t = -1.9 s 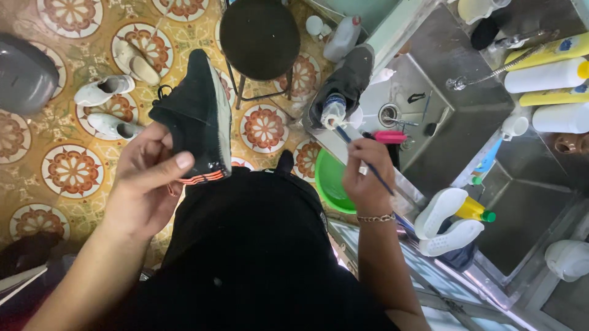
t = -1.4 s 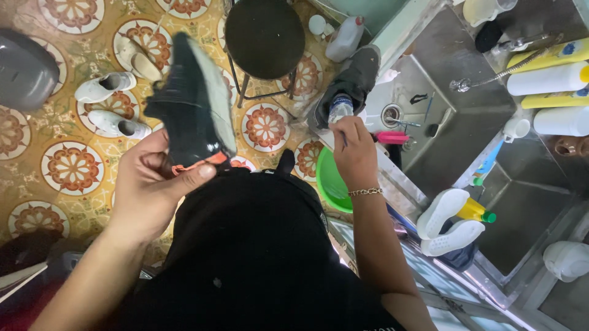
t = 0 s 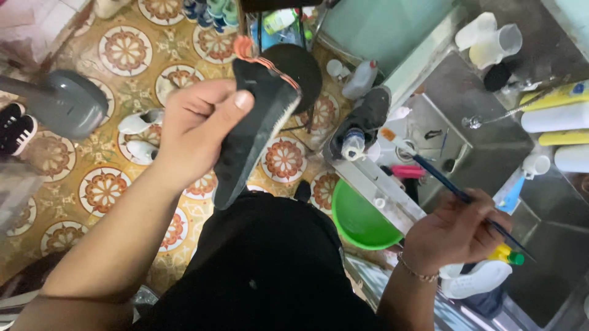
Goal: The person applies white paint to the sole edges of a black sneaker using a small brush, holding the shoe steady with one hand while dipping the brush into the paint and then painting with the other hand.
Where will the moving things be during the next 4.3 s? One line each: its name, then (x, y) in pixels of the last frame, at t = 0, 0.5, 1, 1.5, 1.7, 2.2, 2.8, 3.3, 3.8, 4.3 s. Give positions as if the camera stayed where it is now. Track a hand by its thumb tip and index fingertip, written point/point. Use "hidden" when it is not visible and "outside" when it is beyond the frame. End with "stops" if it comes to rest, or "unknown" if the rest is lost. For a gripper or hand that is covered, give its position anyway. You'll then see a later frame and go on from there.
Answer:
black sneaker with orange heel stripes: (255, 124) (265, 142) (256, 153) (250, 155) (250, 155) (248, 158) (240, 162) (225, 169) (220, 170) (218, 171)
blue-handled paintbrush: (453, 190) (412, 200) (410, 201) (417, 198) (412, 222) (411, 196) (417, 210) (390, 228) (380, 206) (366, 221)
left hand: (243, 95)/(255, 109) (253, 145)/(262, 132) (243, 169)/(253, 141) (239, 178)/(248, 152) (240, 174)/(247, 149) (235, 179)/(244, 153) (233, 163)/(238, 143) (231, 146)/(237, 157) (228, 142)/(222, 168) (229, 134)/(227, 158)
right hand: (484, 202)/(485, 209) (474, 227)/(483, 221) (483, 233)/(502, 214) (450, 221)/(509, 218) (476, 243)/(472, 225) (424, 207)/(485, 201) (464, 236)/(459, 224) (446, 254)/(437, 236) (443, 243)/(447, 239) (411, 258)/(431, 258)

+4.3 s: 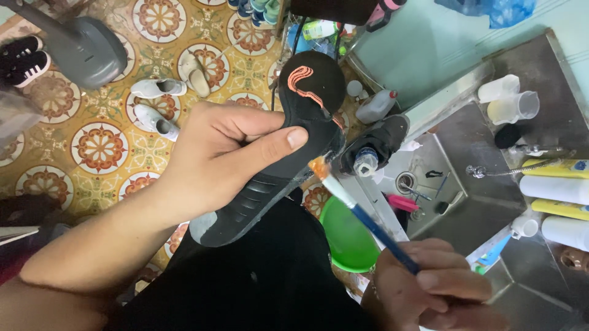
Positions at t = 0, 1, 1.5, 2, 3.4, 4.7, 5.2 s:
black sneaker with orange heel stripes: (274, 170) (267, 166) (265, 169) (267, 169) (263, 179) (270, 168) (268, 174)
blue-handled paintbrush: (398, 252) (390, 263) (386, 268) (392, 268) (404, 249) (441, 240) (416, 225)
left hand: (298, 137)/(284, 158) (292, 131)/(255, 159) (292, 133)/(251, 160) (291, 135)/(253, 160) (286, 148)/(241, 171) (276, 145)/(290, 142) (268, 140)/(288, 142)

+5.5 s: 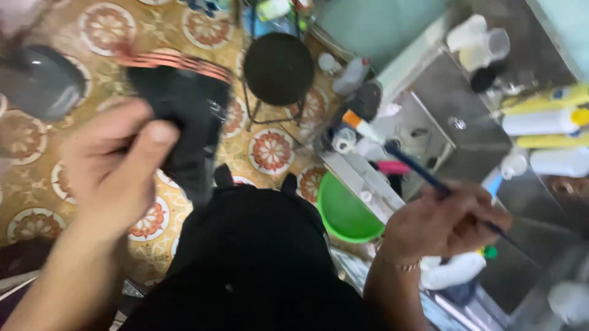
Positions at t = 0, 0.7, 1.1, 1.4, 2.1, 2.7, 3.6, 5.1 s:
black sneaker with orange heel stripes: (184, 115) (144, 68) (140, 76) (148, 80) (249, 100) (262, 146) (231, 159) (219, 155)
blue-handled paintbrush: (437, 187) (368, 177) (354, 165) (374, 179) (405, 202) (402, 214) (385, 198) (355, 239)
left hand: (173, 134)/(173, 128) (168, 130)/(143, 133) (168, 137)/(133, 132) (173, 131)/(137, 109) (243, 94)/(242, 74) (261, 107)/(274, 99) (233, 125)/(246, 108) (218, 127)/(226, 103)
right hand: (463, 191)/(469, 200) (360, 166)/(364, 170) (350, 155)/(350, 154) (360, 166)/(364, 168) (407, 198)/(418, 206) (455, 238)/(449, 230) (397, 210)/(451, 217) (401, 256)/(420, 254)

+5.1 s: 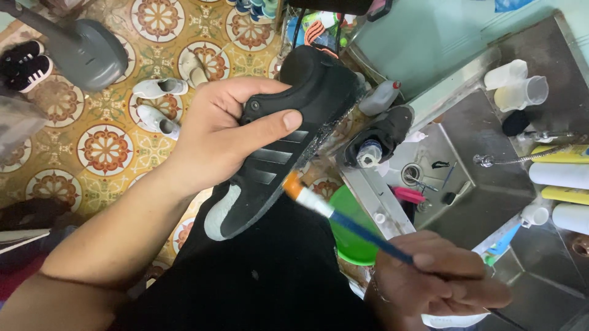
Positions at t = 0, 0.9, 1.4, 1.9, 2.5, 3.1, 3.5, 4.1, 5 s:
black sneaker with orange heel stripes: (285, 147) (283, 146) (282, 139) (285, 149) (270, 164) (262, 160) (261, 167) (262, 159) (265, 156)
blue-handled paintbrush: (396, 253) (425, 218) (393, 253) (397, 245) (367, 258) (341, 255) (404, 217) (381, 225) (423, 209)
left hand: (292, 122)/(301, 100) (290, 125)/(300, 103) (286, 114)/(296, 98) (284, 114)/(298, 101) (277, 113)/(294, 104) (269, 108)/(296, 101) (270, 109)/(301, 107) (266, 103)/(299, 99) (268, 99)/(304, 94)
right hand: (445, 278)/(463, 280) (475, 251)/(479, 249) (430, 272)/(444, 273) (429, 248)/(450, 256) (399, 261)/(411, 268) (368, 272)/(400, 289) (437, 261)/(458, 269) (396, 263)/(422, 286) (437, 243)/(467, 251)

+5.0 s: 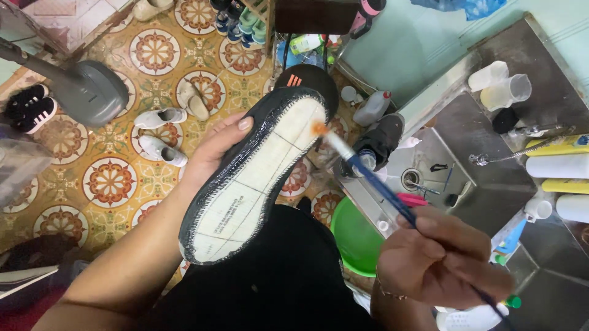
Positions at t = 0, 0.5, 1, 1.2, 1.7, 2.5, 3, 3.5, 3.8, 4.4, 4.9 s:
black sneaker with orange heel stripes: (253, 175) (238, 125) (205, 96) (211, 94) (206, 100) (278, 126) (291, 142) (280, 146) (268, 149) (251, 143) (241, 140)
blue-handled paintbrush: (405, 213) (415, 207) (405, 215) (392, 207) (380, 184) (434, 216) (437, 227) (377, 216) (378, 207) (367, 215) (371, 208)
left hand: (251, 121)/(286, 114) (217, 87)/(227, 82) (219, 133)/(199, 115) (230, 128)/(211, 119) (226, 136)/(207, 114) (275, 130)/(270, 109) (284, 123)/(289, 107) (276, 121)/(285, 107) (263, 120)/(271, 104) (246, 117)/(253, 98) (234, 115)/(237, 87)
right hand: (421, 245)/(449, 251) (434, 235)/(464, 243) (398, 203)/(406, 210) (381, 189)/(386, 193) (370, 174)/(373, 173) (433, 209)/(445, 217) (473, 244)/(479, 245) (430, 227)/(425, 222) (415, 211)/(414, 208) (415, 220)/(401, 214) (417, 233)/(410, 221)

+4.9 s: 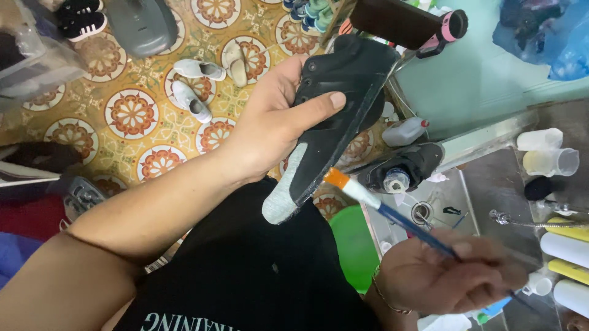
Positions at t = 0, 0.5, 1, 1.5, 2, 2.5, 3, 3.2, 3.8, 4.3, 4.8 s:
black sneaker with orange heel stripes: (331, 127) (328, 121) (330, 125) (329, 124) (334, 126) (333, 138) (325, 148) (318, 141) (312, 137) (306, 132) (288, 90)
blue-handled paintbrush: (431, 241) (411, 270) (428, 251) (438, 248) (431, 257) (449, 233) (417, 224) (362, 247) (358, 244) (356, 252) (457, 255)
left hand: (339, 99)/(349, 72) (333, 96)/(339, 67) (336, 102)/(341, 70) (337, 109)/(342, 76) (339, 117)/(345, 82) (337, 111)/(351, 84) (323, 106)/(342, 101) (314, 100)/(332, 98) (309, 99)/(332, 95) (305, 93)/(323, 98) (280, 108)/(281, 80)
right hand: (481, 287)/(470, 270) (484, 284)/(466, 268) (470, 281)/(483, 264) (501, 279)/(485, 260) (464, 258)/(505, 274) (495, 270)/(530, 260) (455, 253)/(472, 258) (389, 291)/(426, 302) (390, 279)/(427, 279) (396, 284)/(429, 280) (461, 243)/(474, 257)

